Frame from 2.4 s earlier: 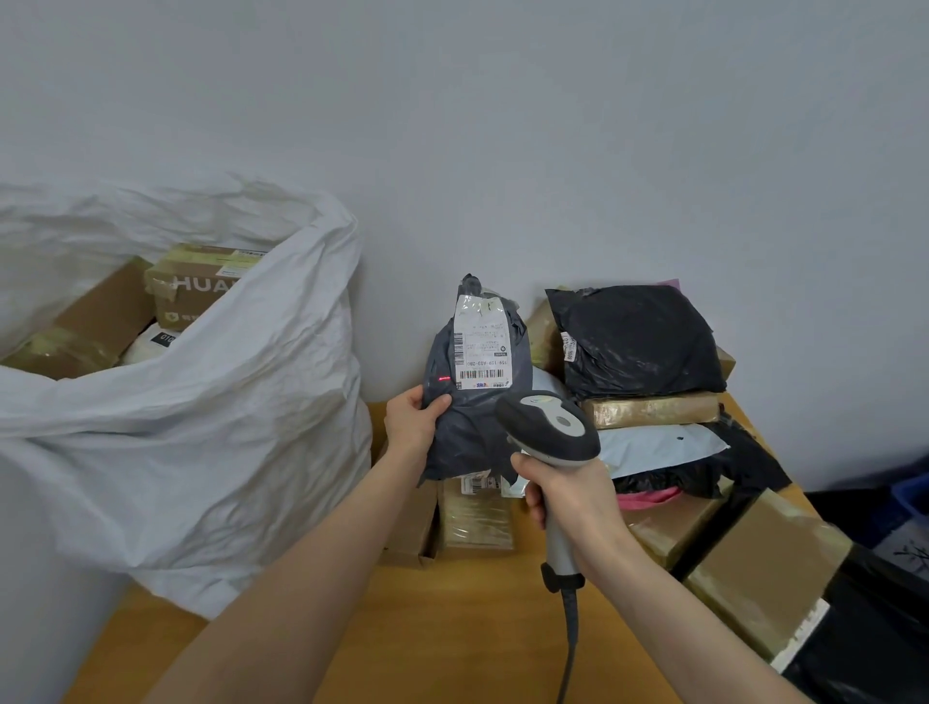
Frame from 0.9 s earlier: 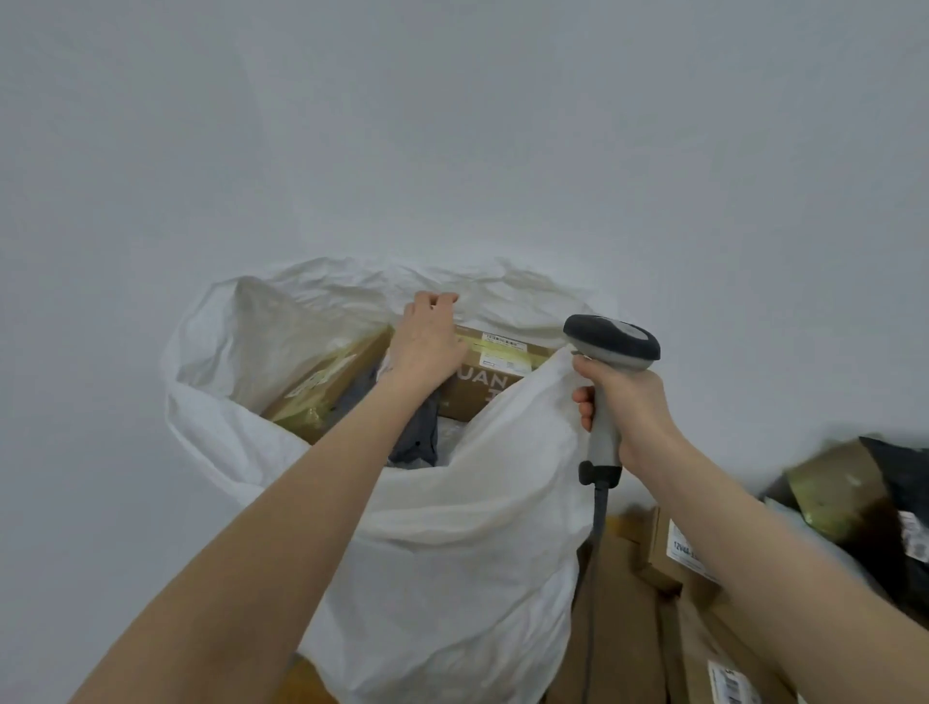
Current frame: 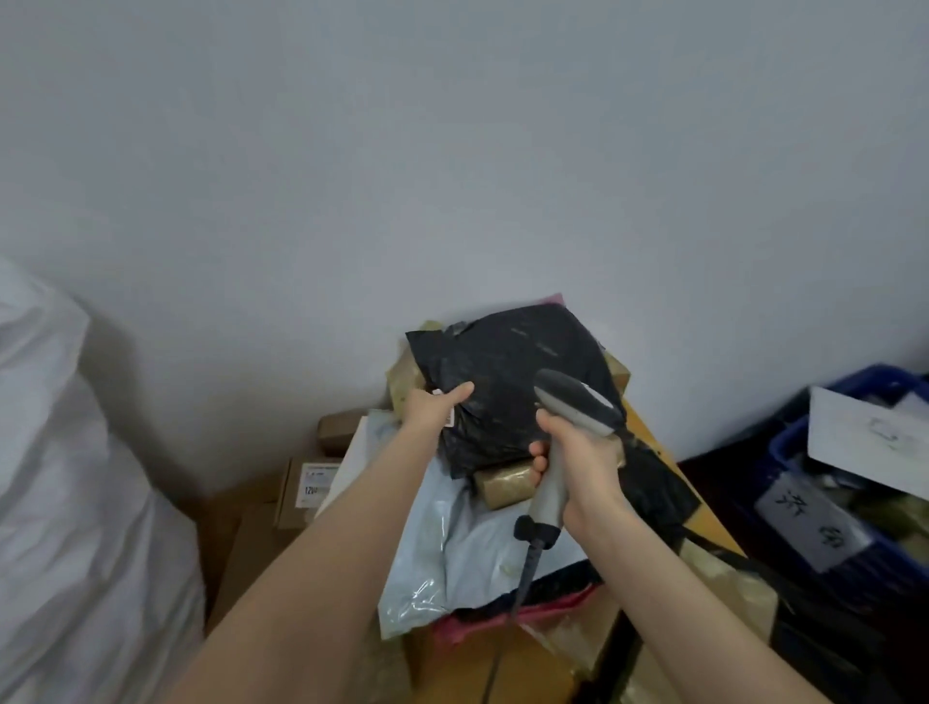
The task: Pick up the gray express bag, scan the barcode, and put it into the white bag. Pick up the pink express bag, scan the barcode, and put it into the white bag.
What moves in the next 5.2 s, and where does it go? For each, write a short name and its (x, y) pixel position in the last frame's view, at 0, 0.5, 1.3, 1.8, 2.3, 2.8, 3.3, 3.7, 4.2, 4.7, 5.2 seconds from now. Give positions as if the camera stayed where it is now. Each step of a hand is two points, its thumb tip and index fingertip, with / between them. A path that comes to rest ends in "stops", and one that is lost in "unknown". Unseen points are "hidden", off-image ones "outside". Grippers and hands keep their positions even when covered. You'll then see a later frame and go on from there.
gray and black barcode scanner: (568, 433) (556, 412) (519, 511) (450, 501) (447, 512) (449, 545) (413, 640) (413, 636) (277, 465) outside outside
pink express bag: (552, 300) (515, 278) (433, 503) (372, 512) (363, 548) (355, 523) (332, 512) (335, 503) (169, 364) outside outside
black express bag: (511, 380) (398, 357) outside stops
left hand: (472, 387)/(451, 391) (361, 320)/(365, 317) (386, 494)/(370, 482) (327, 435)/(307, 381) (329, 596)/(279, 599) (302, 546)/(283, 551) (275, 543)/(258, 531) (279, 533)/(261, 524) (89, 422)/(53, 402) outside outside
right hand: (533, 414)/(533, 425) (523, 381)/(522, 401) (480, 492)/(497, 490) (406, 492)/(430, 472) (410, 500)/(431, 497) (405, 547)/(419, 551) (360, 650)/(369, 672) (355, 646)/(366, 666) (212, 469)/(227, 478) outside outside

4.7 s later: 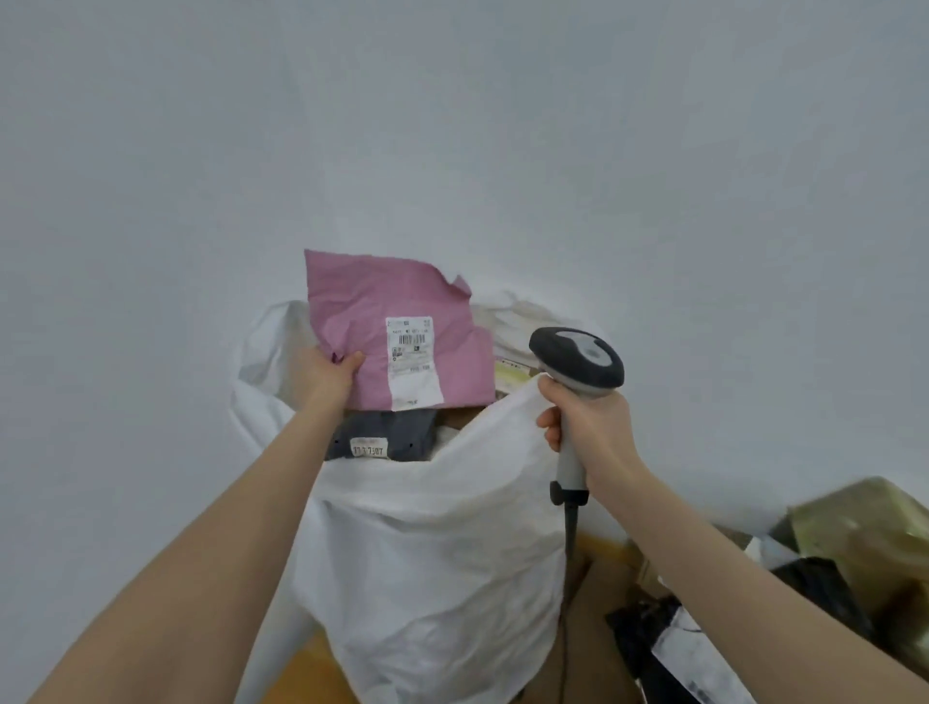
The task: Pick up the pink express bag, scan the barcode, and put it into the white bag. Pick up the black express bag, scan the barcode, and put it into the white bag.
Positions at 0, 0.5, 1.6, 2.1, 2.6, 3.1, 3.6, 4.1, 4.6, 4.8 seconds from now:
gray and black barcode scanner: (576, 389) (569, 427) (599, 403) (621, 466) (572, 469) (722, 530) outside outside (917, 631) (919, 631)
gray express bag: (385, 433) (385, 433) (385, 433) (372, 435) (350, 447) (358, 447) stops
pink express bag: (398, 334) (424, 392) (483, 410) (466, 449) stops
black express bag: (704, 646) (704, 646) (704, 646) (704, 646) (704, 646) (704, 646) (771, 692) (794, 589) (787, 629) (791, 633)
left hand: (363, 352)/(345, 351) (418, 439)/(411, 397) (451, 450)/(462, 433) (438, 440)/(432, 428) (411, 422)/(405, 405) (605, 401)/(591, 370) (740, 654)/(681, 576) (709, 563)/(697, 553) (671, 537)/(606, 458) (690, 557)/(630, 474)
right hand: (539, 382)/(543, 390) (522, 423)/(549, 422) (565, 420)/(580, 411) (592, 483)/(605, 475) (547, 487)/(558, 476) (680, 524)/(684, 529) outside (876, 669)/(893, 672) (883, 667)/(903, 663) (897, 678)/(921, 678)

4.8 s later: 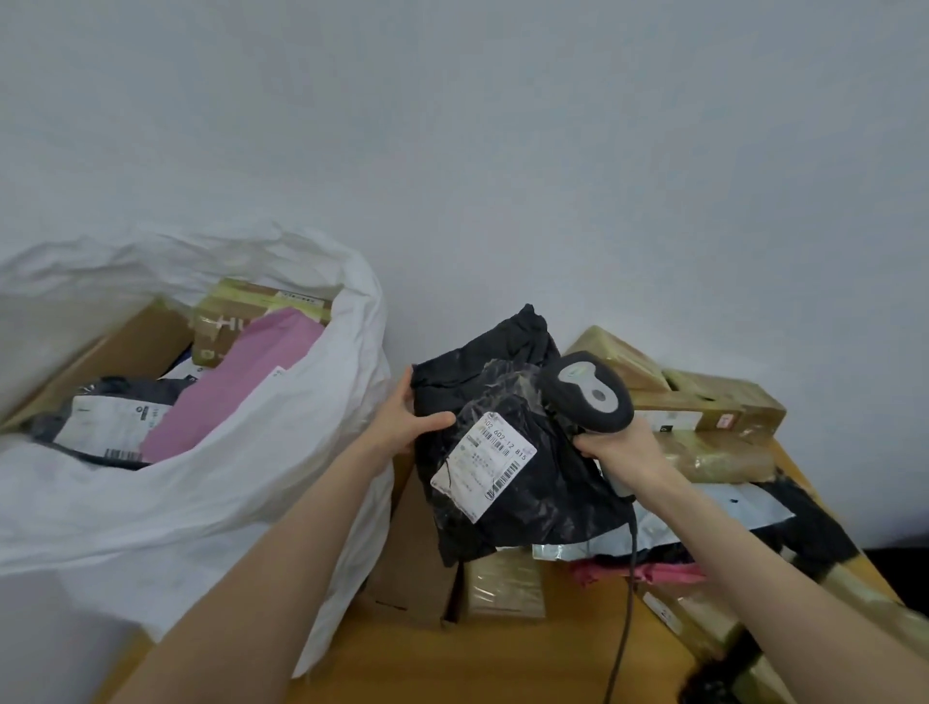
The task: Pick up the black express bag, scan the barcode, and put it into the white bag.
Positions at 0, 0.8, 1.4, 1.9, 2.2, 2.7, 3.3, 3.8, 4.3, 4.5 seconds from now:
gray and black barcode scanner: (592, 412) (593, 495) (590, 522) (594, 522) (595, 487) (406, 291) (364, 334) (505, 376) (733, 502) (764, 488)
black express bag: (508, 440) (533, 435) (532, 440) (535, 437) (541, 409) (235, 214) (187, 341) (199, 340) stops
left hand: (458, 417)/(412, 367) (474, 444)/(463, 447) (475, 449)/(461, 451) (477, 446)/(463, 449) (480, 424)/(469, 428) (189, 251)/(190, 262) (199, 369)/(197, 353) (392, 285)/(386, 260) (649, 480)/(614, 431) (675, 489)/(642, 415)
right hand: (585, 448)/(592, 441) (556, 495)/(561, 516) (551, 528)/(559, 553) (555, 524)/(564, 548) (556, 482)/(559, 504) (366, 295)/(369, 304) (333, 335)/(339, 344) (475, 373)/(478, 384) (696, 487)/(696, 494) (731, 471)/(729, 480)

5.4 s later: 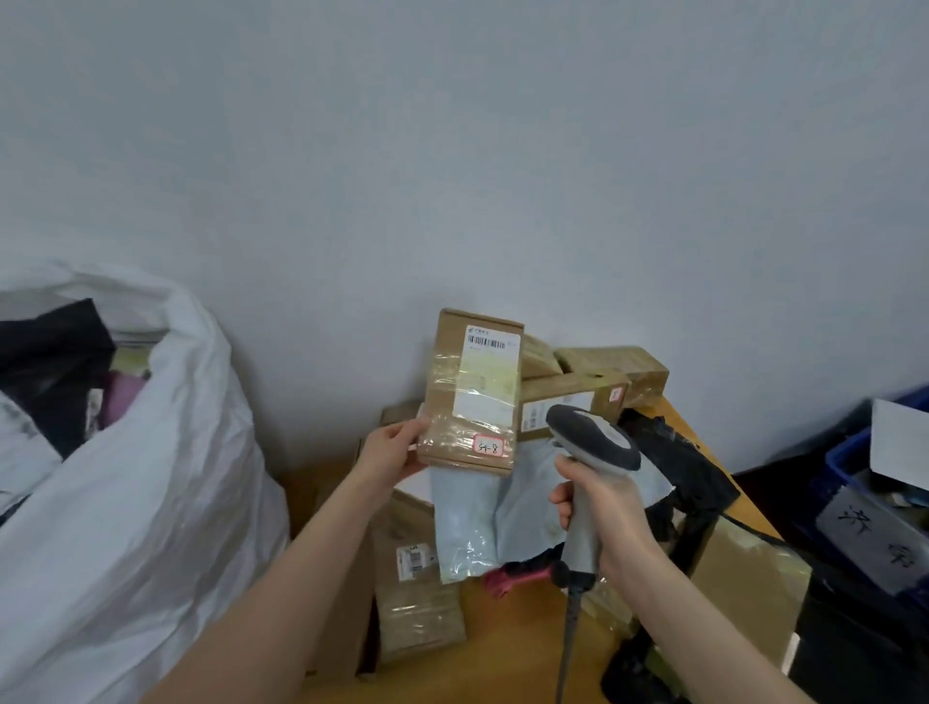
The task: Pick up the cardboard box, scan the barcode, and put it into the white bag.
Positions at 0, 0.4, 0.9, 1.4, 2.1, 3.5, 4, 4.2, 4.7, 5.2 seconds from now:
gray and black barcode scanner: (589, 467) (504, 472) (467, 554) (465, 577) (476, 581) (357, 442) (95, 394) (110, 396) (123, 396) (276, 418)
flat cardboard box with yellowish label: (473, 390) (422, 451) (406, 495) (398, 505) (403, 505) (281, 387) outside outside outside outside
left hand: (428, 423)/(433, 429) (393, 507)/(388, 461) (375, 528)/(370, 501) (370, 541)/(360, 516) (373, 541)/(363, 517) (233, 420)/(233, 396) outside outside outside (35, 354)/outside
right hand: (552, 461)/(551, 474) (460, 468)/(472, 457) (421, 562)/(427, 588) (421, 592)/(426, 628) (430, 596)/(438, 623) (316, 453)/(322, 468) (39, 404)/(55, 419) (59, 405)/(73, 417) (86, 407)/(94, 417) (238, 422)/(244, 430)

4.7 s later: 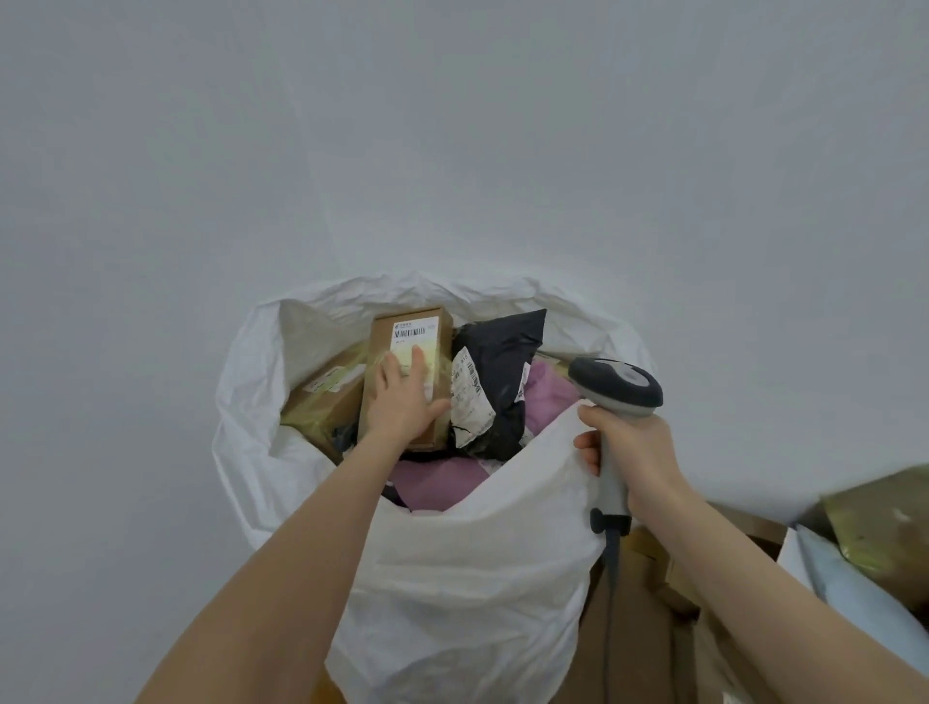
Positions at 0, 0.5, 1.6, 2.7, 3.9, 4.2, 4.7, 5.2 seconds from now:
gray and black barcode scanner: (614, 415) (807, 521) outside outside outside outside (838, 519) (684, 460)
cardboard box with 010 label: outside outside outside (918, 568) outside outside (695, 320) (537, 381)
left hand: (447, 397)/(411, 344) (566, 352)/(532, 319) outside (844, 622)/(813, 600) (843, 630)/(802, 601) (852, 631)/(804, 596) (568, 358)/(547, 343) (508, 421)/(468, 361)
right hand: (579, 411)/(582, 423) (754, 502)/(756, 513) outside outside outside outside (772, 502)/(775, 526) (643, 442)/(645, 458)

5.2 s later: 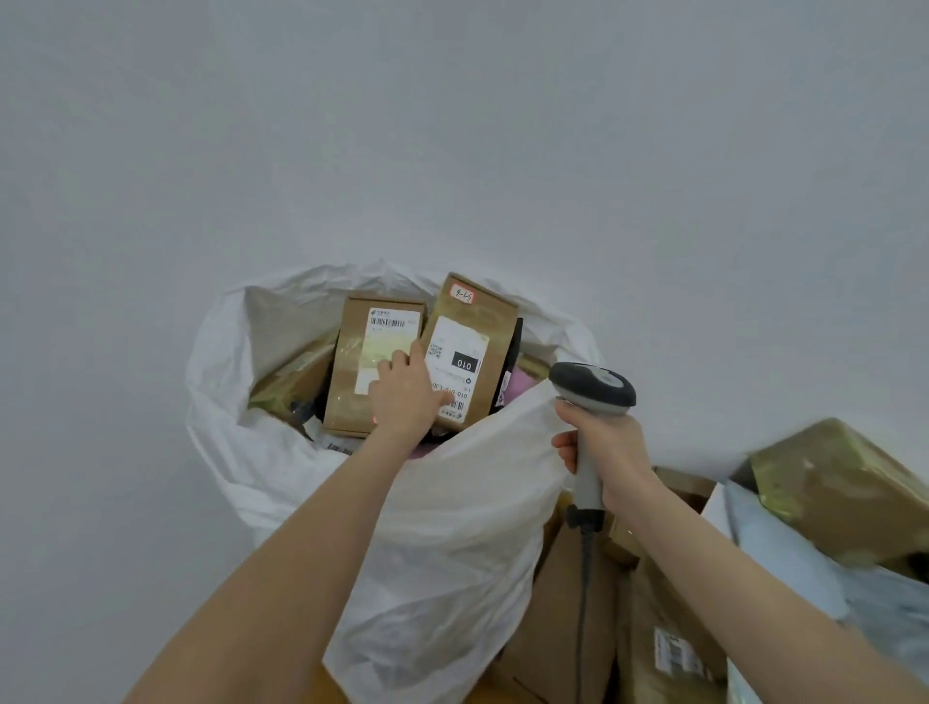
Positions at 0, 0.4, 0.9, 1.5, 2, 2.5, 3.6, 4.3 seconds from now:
gray and black barcode scanner: (591, 415) (683, 480) outside outside outside outside outside outside
cardboard box with 010 label: (464, 353) (461, 357) (484, 365) stops
taped cardboard box with white label: outside outside outside outside outside outside outside (897, 678)
left hand: (451, 394)/(415, 342) (543, 358)/(527, 314) outside outside outside outside outside outside/(828, 679)
right hand: (556, 401)/(561, 416) (640, 460)/(642, 474) outside outside outside outside outside outside

